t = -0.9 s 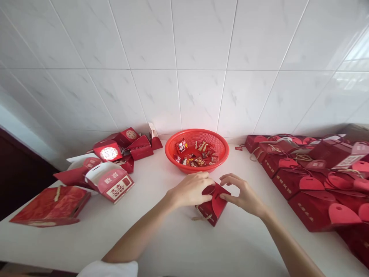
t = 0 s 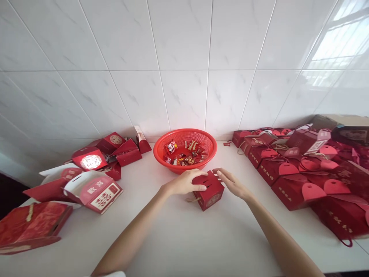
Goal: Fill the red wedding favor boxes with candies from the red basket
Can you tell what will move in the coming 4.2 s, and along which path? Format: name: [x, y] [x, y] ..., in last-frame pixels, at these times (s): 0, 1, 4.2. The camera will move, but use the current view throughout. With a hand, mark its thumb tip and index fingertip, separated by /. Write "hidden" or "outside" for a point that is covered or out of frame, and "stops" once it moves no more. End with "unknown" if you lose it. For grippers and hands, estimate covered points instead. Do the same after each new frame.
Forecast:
right hand: [216, 171]/[210, 175] [225, 168]/[226, 165] [210, 163]/[209, 164]

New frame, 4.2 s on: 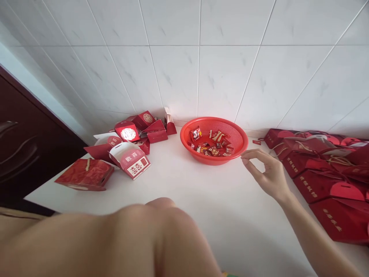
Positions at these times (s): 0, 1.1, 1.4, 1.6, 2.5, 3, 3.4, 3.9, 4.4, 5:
white and red favor box with cartoon couple: [170, 122] [169, 120] [174, 111] [179, 101] [230, 196] [229, 197] [231, 196] [231, 192] [227, 194] [224, 191]
right hand: [244, 159]/[242, 160] [221, 172]/[219, 176] [227, 165]/[225, 170] [231, 162]/[228, 165] [244, 204]/[245, 183] [244, 181]/[241, 175] [244, 178]/[238, 179] [250, 174]/[241, 175] [239, 177]/[232, 177] [248, 139]/[244, 144]

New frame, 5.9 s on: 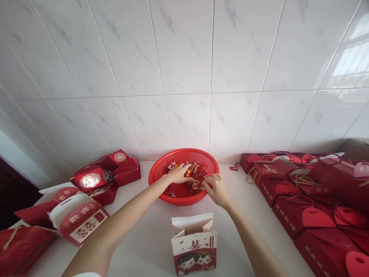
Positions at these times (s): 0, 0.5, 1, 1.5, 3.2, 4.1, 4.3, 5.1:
red plastic basket of candies: [184, 175] [184, 176] [186, 176] [189, 178] [200, 173] [197, 178] stops
red ribbon: hidden hidden hidden hidden hidden [223, 155] [303, 137] hidden
left hand: [193, 179]/[192, 166] [193, 196]/[197, 180] [193, 190]/[194, 178] [193, 180]/[196, 172] unknown
right hand: [205, 181]/[207, 191] [204, 182]/[207, 192] [207, 191]/[206, 201] [207, 214]/[202, 211] [207, 202]/[204, 195] [231, 147]/[229, 150] [292, 141]/[308, 130] [206, 194]/[202, 187]

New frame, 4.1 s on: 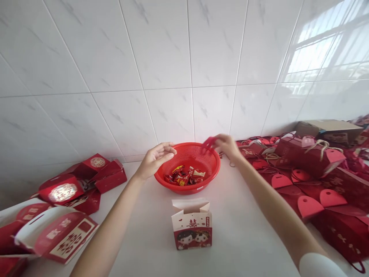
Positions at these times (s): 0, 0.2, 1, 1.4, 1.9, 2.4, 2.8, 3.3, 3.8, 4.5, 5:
red plastic basket of candies: [187, 167] [187, 167] [185, 167] [186, 167] [186, 165] [188, 157] [187, 153] stops
red ribbon: [208, 144] [268, 122] hidden hidden hidden hidden hidden hidden hidden hidden hidden
left hand: [175, 155]/[174, 147] [169, 160]/[167, 154] [175, 181]/[178, 173] [181, 191]/[181, 172] [181, 183]/[184, 174] [183, 173]/[185, 167] [184, 169]/[187, 166] [187, 177]/[191, 173] stops
right hand: [215, 136]/[213, 139] [261, 126]/[272, 116] [196, 182]/[192, 177] [198, 185]/[195, 177] [202, 175]/[196, 173] [200, 169]/[196, 167] [198, 165]/[196, 165] [198, 159]/[199, 159] stops

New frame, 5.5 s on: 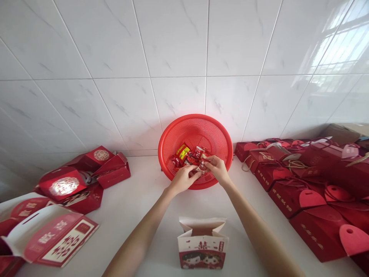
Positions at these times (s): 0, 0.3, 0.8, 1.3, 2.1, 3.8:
left hand: [200, 172]/[200, 173] [200, 169]/[201, 172] [185, 166]/[188, 165] [179, 166]/[189, 165] [184, 170]/[192, 167] [195, 162]/[194, 168]
right hand: [203, 160]/[205, 161] [199, 163]/[201, 163] [215, 157]/[215, 149] [210, 163]/[205, 162] [204, 175]/[202, 171] [198, 168]/[201, 165]

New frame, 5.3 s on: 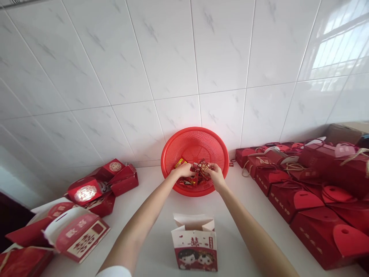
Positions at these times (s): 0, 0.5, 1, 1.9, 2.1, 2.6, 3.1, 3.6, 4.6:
left hand: [194, 176]/[194, 174] [192, 182]/[197, 175] [198, 182]/[201, 179] [197, 172]/[197, 162] [194, 170]/[193, 160] [199, 173]/[198, 165] [203, 175]/[203, 170] [202, 171]/[201, 174] [194, 184]/[199, 177]

